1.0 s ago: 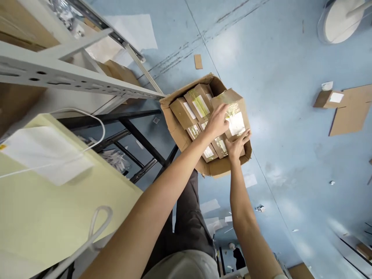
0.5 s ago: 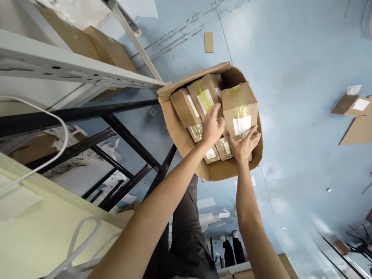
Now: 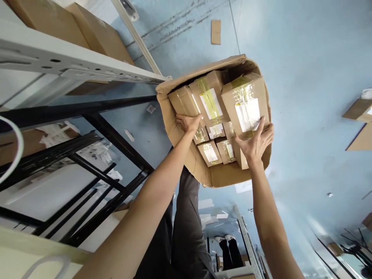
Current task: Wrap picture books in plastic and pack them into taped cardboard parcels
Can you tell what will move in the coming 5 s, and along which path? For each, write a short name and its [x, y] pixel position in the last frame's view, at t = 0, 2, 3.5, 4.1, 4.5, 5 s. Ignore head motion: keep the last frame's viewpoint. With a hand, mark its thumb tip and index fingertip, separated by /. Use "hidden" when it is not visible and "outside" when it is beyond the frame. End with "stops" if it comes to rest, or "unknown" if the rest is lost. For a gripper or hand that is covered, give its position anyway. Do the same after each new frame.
large taped cardboard parcel with white label: [246, 106] [238, 105] stops
cardboard parcel with yellow tape over label: [209, 99] [209, 105] [207, 114] stops
small taped brown cardboard parcel: [184, 105] [186, 115] [147, 178] hidden hidden hidden
left hand: [199, 118]/[176, 115] [197, 119]/[177, 113] outside/[196, 258] unknown
right hand: [238, 135]/[264, 116] [225, 123]/[249, 109] [204, 261]/[205, 236] unknown

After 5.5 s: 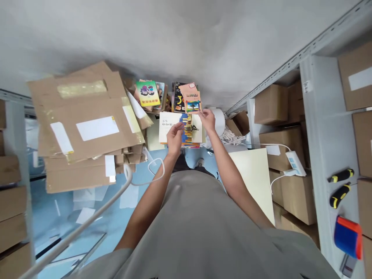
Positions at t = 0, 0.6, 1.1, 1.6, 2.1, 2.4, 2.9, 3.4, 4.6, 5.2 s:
small pink picture book with tree cover: [192, 102] [199, 95] [249, 171] [274, 202] [278, 209] [282, 209] [285, 218] [282, 208] [286, 218] [280, 219]
left hand: [183, 129]/[182, 124] [187, 113]/[186, 113] [238, 166]/[233, 165] [266, 199]/[259, 195] [274, 204]/[264, 198] [279, 206]/[270, 198] [279, 211]/[269, 200] [278, 211]/[268, 201] [280, 214]/[276, 203] [272, 202]/[273, 204]
right hand: [197, 110]/[201, 111] [204, 104]/[206, 109] [244, 178]/[240, 181] [270, 207]/[268, 205] [283, 218]/[272, 206] [282, 217]/[275, 209] [293, 228]/[275, 217] [286, 220]/[278, 208] [289, 225]/[273, 215] [284, 228]/[277, 220]

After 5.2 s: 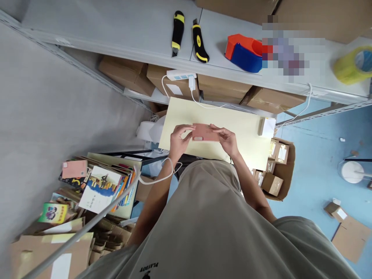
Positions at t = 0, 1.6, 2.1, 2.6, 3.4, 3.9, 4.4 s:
small pink picture book with tree cover: [206, 133] [218, 126] [211, 124] [192, 131] [178, 109] stops
translucent white wrapping sheet: hidden hidden hidden hidden hidden [151, 116] [159, 123]
left hand: [192, 131]/[194, 130] [218, 139]/[225, 135] [202, 124]/[201, 122] [205, 134]/[203, 130] [171, 115]/[173, 113] [158, 128]/[160, 125] [159, 136]/[159, 134]
right hand: [214, 135]/[213, 133] [202, 131]/[200, 129] [217, 127]/[215, 128] [195, 144]/[189, 142] [184, 110]/[186, 112] [160, 115]/[162, 114] [166, 127]/[164, 123]

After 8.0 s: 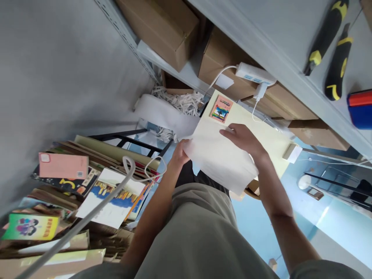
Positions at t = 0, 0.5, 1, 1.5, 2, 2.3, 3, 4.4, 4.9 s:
small pink picture book with tree cover: [221, 109] [221, 109] [221, 109] [221, 109] [221, 109] [221, 108] [234, 122] [274, 166] [277, 167]
translucent white wrapping sheet: [221, 155] [283, 164] [276, 166] [248, 155] [248, 156] [250, 157] [246, 156] [243, 154] [241, 152]
left hand: [192, 138]/[191, 137] [224, 167]/[223, 163] [268, 175]/[266, 173] [258, 167]/[253, 169] [235, 155]/[233, 143] [222, 136]/[223, 136] [230, 129]/[224, 132] [263, 167]/[262, 167] [268, 169]/[268, 166]
right hand: [218, 131]/[232, 138] [294, 144]/[289, 147] unknown

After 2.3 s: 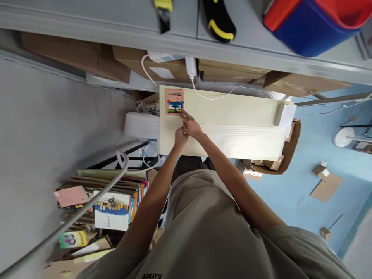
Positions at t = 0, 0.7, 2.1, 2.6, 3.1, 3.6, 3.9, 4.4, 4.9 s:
small pink picture book with tree cover: [174, 102] [188, 112] [264, 138] [265, 138] [264, 138] [271, 136] [264, 134] [254, 134] [254, 137]
translucent white wrapping sheet: [224, 141] [219, 142] [224, 138] [220, 137] [216, 136] [218, 138] [213, 138] [205, 137] [204, 138]
left hand: [189, 130]/[191, 129] [185, 121]/[184, 126] [258, 143]/[257, 143] [263, 143]/[263, 140] [267, 141]/[262, 137] [273, 138]/[272, 139] [261, 136]/[262, 138] [246, 138]/[246, 133] [249, 146]/[251, 139]
right hand: [185, 123]/[177, 115] [193, 120]/[192, 121] [277, 144]/[274, 145] [269, 146]/[264, 143] [271, 140]/[269, 140] [272, 143]/[269, 143] [260, 146]/[258, 142] [255, 144]/[252, 139] [258, 141]/[259, 138]

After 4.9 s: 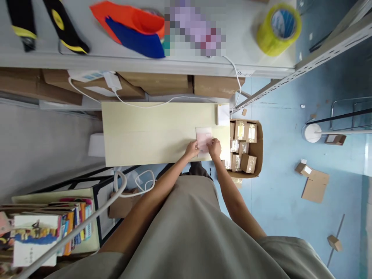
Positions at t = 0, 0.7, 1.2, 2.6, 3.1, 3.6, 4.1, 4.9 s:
translucent white wrapping sheet: [157, 147] [161, 149] [161, 149] [155, 146] [155, 146] [153, 147] [145, 151] [122, 163]
curved black and yellow utility knife: [65, 27] [65, 27] [53, 22] [196, 137] [196, 139] [199, 160] [182, 146] [58, 10]
left hand: [200, 150]/[201, 143] [134, 103]/[130, 98] [88, 110]/[83, 98] [190, 129]/[188, 132] stops
right hand: [209, 144]/[211, 141] [87, 74]/[87, 59] [80, 52]/[69, 29] [196, 140]/[197, 134] [195, 142]/[198, 137] [199, 165]/[202, 159] [182, 151]/[185, 143] [57, 9]/[72, 13]

